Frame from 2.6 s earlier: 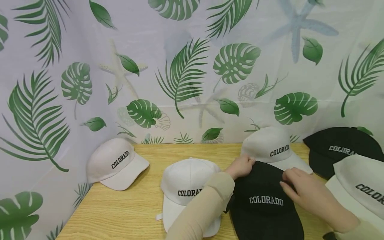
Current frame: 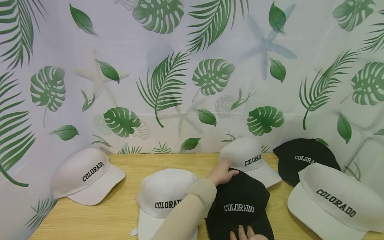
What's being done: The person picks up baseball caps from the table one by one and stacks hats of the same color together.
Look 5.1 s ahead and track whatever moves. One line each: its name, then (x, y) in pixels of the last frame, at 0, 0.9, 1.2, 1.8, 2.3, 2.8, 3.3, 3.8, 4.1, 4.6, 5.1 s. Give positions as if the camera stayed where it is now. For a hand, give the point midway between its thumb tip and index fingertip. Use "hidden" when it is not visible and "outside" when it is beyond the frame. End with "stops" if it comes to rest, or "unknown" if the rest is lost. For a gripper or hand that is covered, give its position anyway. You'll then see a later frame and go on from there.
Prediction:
left hand: (238, 167) (236, 167) (235, 170) (230, 168) (224, 170) (221, 170) (223, 168) (173, 152) (146, 160) (127, 167) (123, 176)
right hand: (232, 228) (230, 236) (232, 238) (235, 237) (236, 238) (236, 237) (235, 236) (231, 225) (231, 226) (229, 222) (230, 222)

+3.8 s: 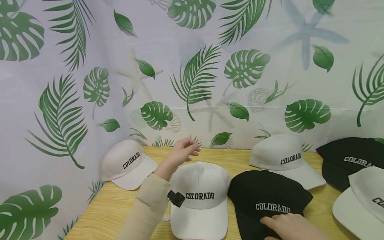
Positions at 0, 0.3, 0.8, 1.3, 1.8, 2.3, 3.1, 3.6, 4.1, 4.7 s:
white COLORADO baseball cap: (127, 164) (127, 164) (127, 164) (129, 157) (129, 158) (132, 157) (162, 139) (189, 161) (195, 181) (196, 191)
left hand: (204, 145) (177, 151) (160, 157) (156, 167) (154, 167) (155, 163) (166, 156) (185, 176) (196, 197) (202, 215)
right hand: (264, 224) (265, 225) (263, 220) (263, 221) (263, 222) (261, 221) (260, 219) (257, 214) (253, 213) (235, 198)

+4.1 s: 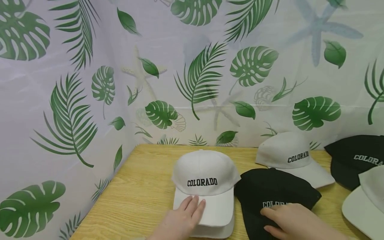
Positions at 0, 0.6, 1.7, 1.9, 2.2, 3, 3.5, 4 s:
white COLORADO baseball cap: (204, 186) (205, 196) (205, 197) (204, 197) (201, 193) (199, 189) stops
left hand: (205, 201) (212, 220) (200, 167) (204, 167) (200, 165) (198, 163) (206, 160) (205, 161)
right hand: (264, 217) (246, 203) (224, 193) (226, 200) (224, 205) (225, 213) (223, 214) (221, 216)

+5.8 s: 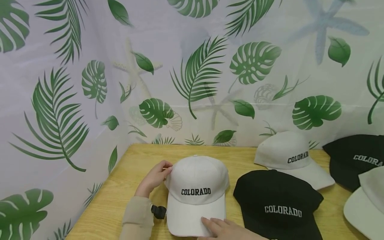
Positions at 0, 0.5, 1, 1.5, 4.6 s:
white COLORADO baseball cap: (197, 194) (197, 195) (198, 194) (200, 192) (204, 198)
left hand: (180, 163) (175, 164) (179, 162) (189, 162) (192, 164)

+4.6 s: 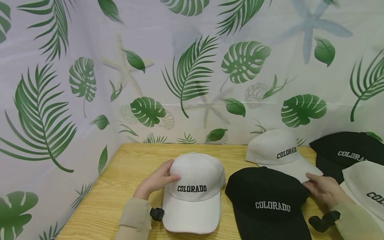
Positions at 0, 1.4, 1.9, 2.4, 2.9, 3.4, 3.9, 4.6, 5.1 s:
white COLORADO baseball cap: hidden (296, 139) (277, 143) (257, 147) (235, 157) (224, 162) (217, 168) (210, 173) (207, 173)

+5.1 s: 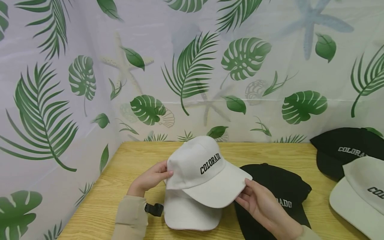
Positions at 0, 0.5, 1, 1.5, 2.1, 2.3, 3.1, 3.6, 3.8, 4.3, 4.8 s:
white COLORADO baseball cap: (208, 171) (206, 172) (202, 173) (200, 177) (196, 181) (196, 184) (193, 189) stops
left hand: (184, 164) (183, 160) (178, 157) (177, 159) (174, 155) (174, 157) (177, 164) (177, 164) (177, 161) (190, 165) (192, 168)
right hand: (242, 172) (242, 175) (235, 191) (233, 193) (225, 208) (224, 210) (220, 212) (222, 218) (222, 207) (211, 176) (207, 172)

